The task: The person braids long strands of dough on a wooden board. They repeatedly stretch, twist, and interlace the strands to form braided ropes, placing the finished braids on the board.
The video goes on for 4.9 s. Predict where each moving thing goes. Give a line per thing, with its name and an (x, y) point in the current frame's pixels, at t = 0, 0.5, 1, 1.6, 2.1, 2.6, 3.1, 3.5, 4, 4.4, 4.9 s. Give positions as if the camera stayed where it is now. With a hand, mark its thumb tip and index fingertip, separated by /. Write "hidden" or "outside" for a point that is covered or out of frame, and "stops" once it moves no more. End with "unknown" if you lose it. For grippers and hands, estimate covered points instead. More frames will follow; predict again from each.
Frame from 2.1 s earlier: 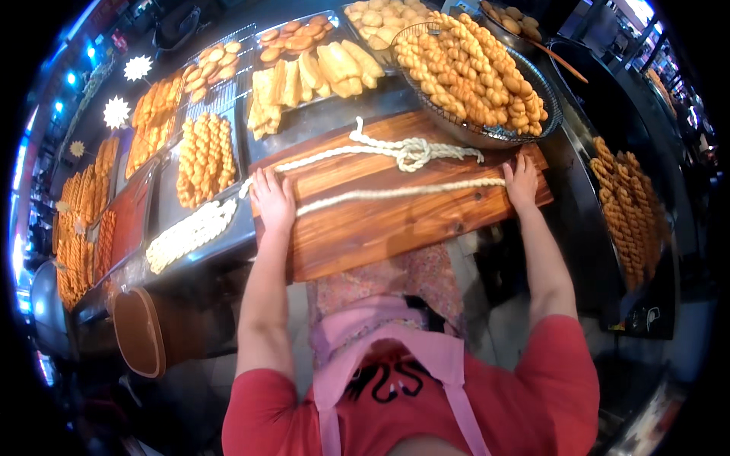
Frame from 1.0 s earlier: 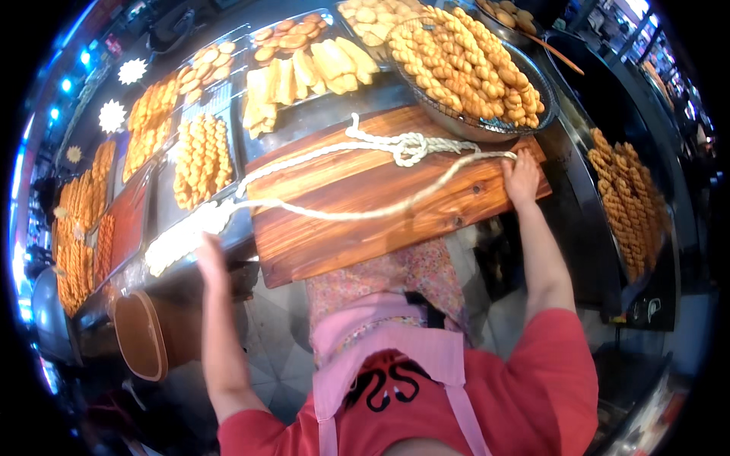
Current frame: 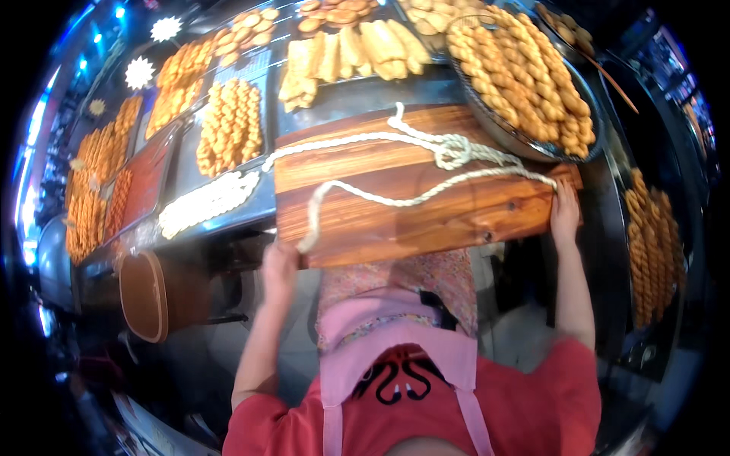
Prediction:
long twisted raw dough strand: (413, 202) (420, 201) (423, 205) (421, 208) (389, 239) (365, 213) (395, 208) (406, 207) (442, 167) (407, 171) (398, 199)
left hand: (290, 247)/(288, 238) (295, 197)/(288, 186) (310, 264)/(309, 245) (294, 216)/(293, 207) (236, 239)/(235, 238) (194, 241)/(192, 242) (211, 179)/(226, 184) (344, 211)/(336, 208) (281, 192)/(276, 189) (268, 173)/(255, 174) (356, 198)/(351, 190)
right hand: (559, 196)/(563, 184) (546, 223)/(552, 209) (551, 206)/(558, 190) (573, 214)/(573, 207) (476, 237)/(474, 218) (533, 186)/(539, 191) (526, 212)/(527, 200) (516, 224)/(521, 211) (583, 206)/(584, 204) (532, 198)/(544, 182) (539, 212)/(540, 209)

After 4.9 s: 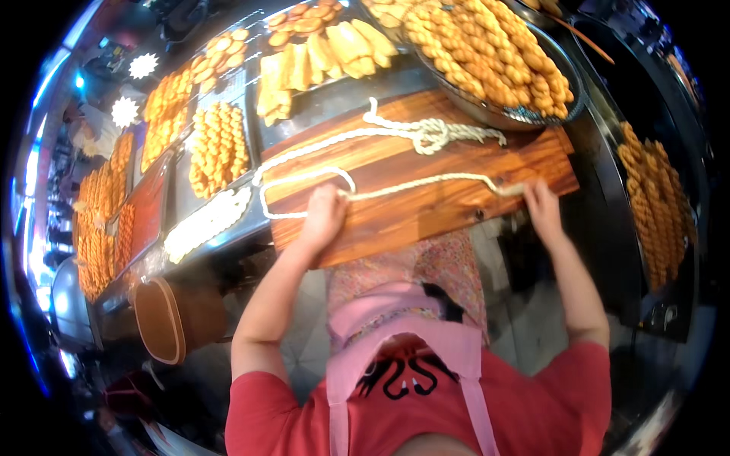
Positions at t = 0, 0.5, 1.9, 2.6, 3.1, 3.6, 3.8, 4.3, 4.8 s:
long twisted raw dough strand: (382, 192) (396, 185) (396, 152) (367, 223) (351, 193) (365, 215) (376, 194) (376, 194) (383, 193)
left hand: (342, 198)/(336, 191) (298, 172)/(289, 177) (280, 190)/(271, 194) (303, 204)/(297, 209) (342, 151)/(321, 143) (218, 137)/(223, 133) (304, 267)/(293, 246) (283, 242)/(279, 232) (292, 247)/(273, 231)
right hand: (528, 181)/(529, 178) (526, 161)/(534, 154) (531, 160)/(531, 149) (507, 195)/(504, 186) (472, 182)/(478, 180) (536, 157)/(542, 142) (525, 183)/(532, 163) (521, 193)/(524, 185) (534, 165)/(535, 161)

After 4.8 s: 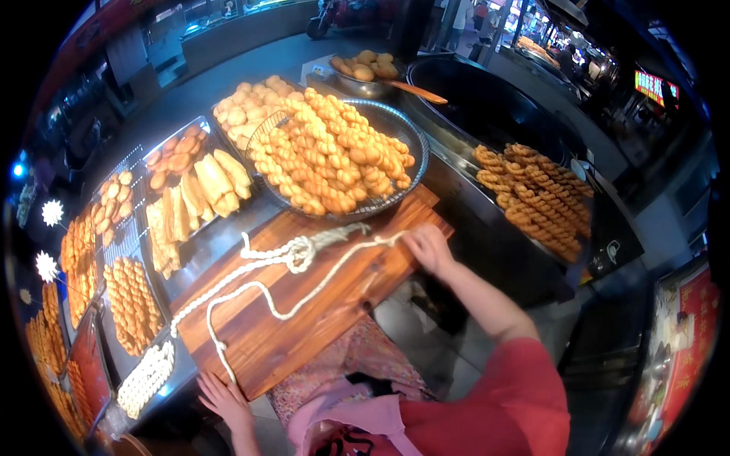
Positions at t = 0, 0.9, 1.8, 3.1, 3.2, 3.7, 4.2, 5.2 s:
long twisted raw dough strand: (282, 316) (256, 312) (260, 310) (320, 331) (304, 298) (289, 328) (245, 339) (288, 342)
left hand: (227, 382)/(206, 372) (129, 427)/(130, 430) unknown
right hand: (406, 234)/(407, 229) (421, 235)/(417, 224) (414, 244)/(411, 231) (229, 361)/(209, 357) (235, 383)/(226, 383) (310, 320)/(312, 313) (335, 308)/(337, 304) (402, 264)/(397, 260)

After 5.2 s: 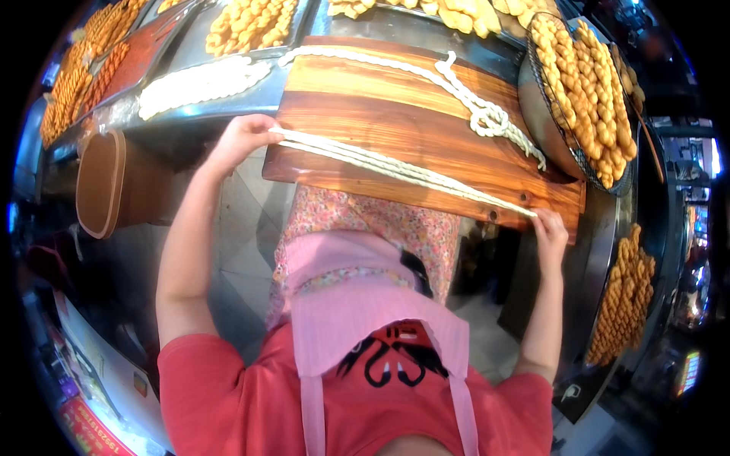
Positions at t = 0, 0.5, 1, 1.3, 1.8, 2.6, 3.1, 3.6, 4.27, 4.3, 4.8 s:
long twisted raw dough strand: (399, 170) (334, 159) (255, 126) (198, 112) (215, 93) hidden hidden hidden hidden hidden hidden
long twisted raw dough strand: (394, 65) (394, 65) (394, 65) (394, 65) (394, 65) (422, 76) (339, 98) (403, 97) (447, 148) (445, 148) (442, 157)
left hand: (278, 136)/(277, 132) (224, 153)/(230, 143) (175, 168)/(177, 157) (135, 120)/(135, 114) (170, 121)/(169, 96) (324, 56)/(322, 50) (103, 30)/(106, 23) (278, 75)/(281, 55) (312, 116)/(313, 87) (314, 94)/(313, 68) (282, 143)/(295, 132)
right hand: (532, 219)/(534, 213) (477, 149)/(496, 117) (354, 99)/(352, 80) (280, 89)/(277, 78) (267, 92)/(255, 78) (384, 141)/(395, 114) (482, 147)/(484, 140) (503, 170)/(503, 156) (548, 207)/(561, 202) (553, 203)/(568, 201) (560, 200)/(561, 194)

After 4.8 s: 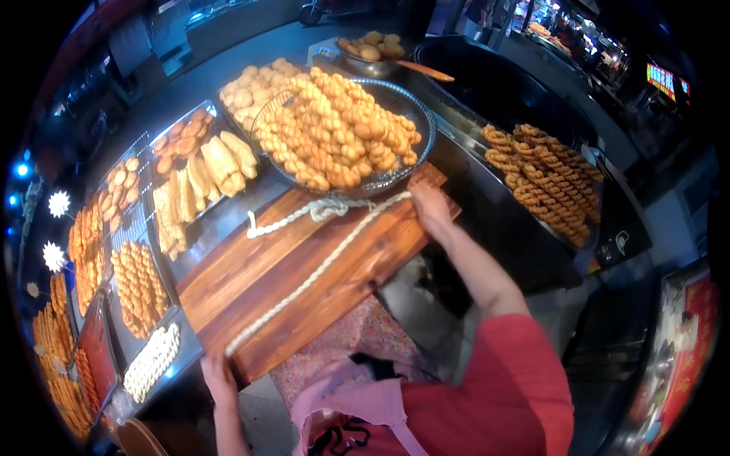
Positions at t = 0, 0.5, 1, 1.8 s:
long twisted raw dough strand: (317, 274) (303, 252) (304, 277) (302, 291)
left hand: (224, 365)/(224, 354) (216, 319)/(209, 311) (249, 382)/(233, 364) (231, 335)/(229, 333)
right hand: (412, 197)/(409, 192) (412, 233)/(415, 213) (414, 213)/(413, 204) (380, 252)/(377, 239)

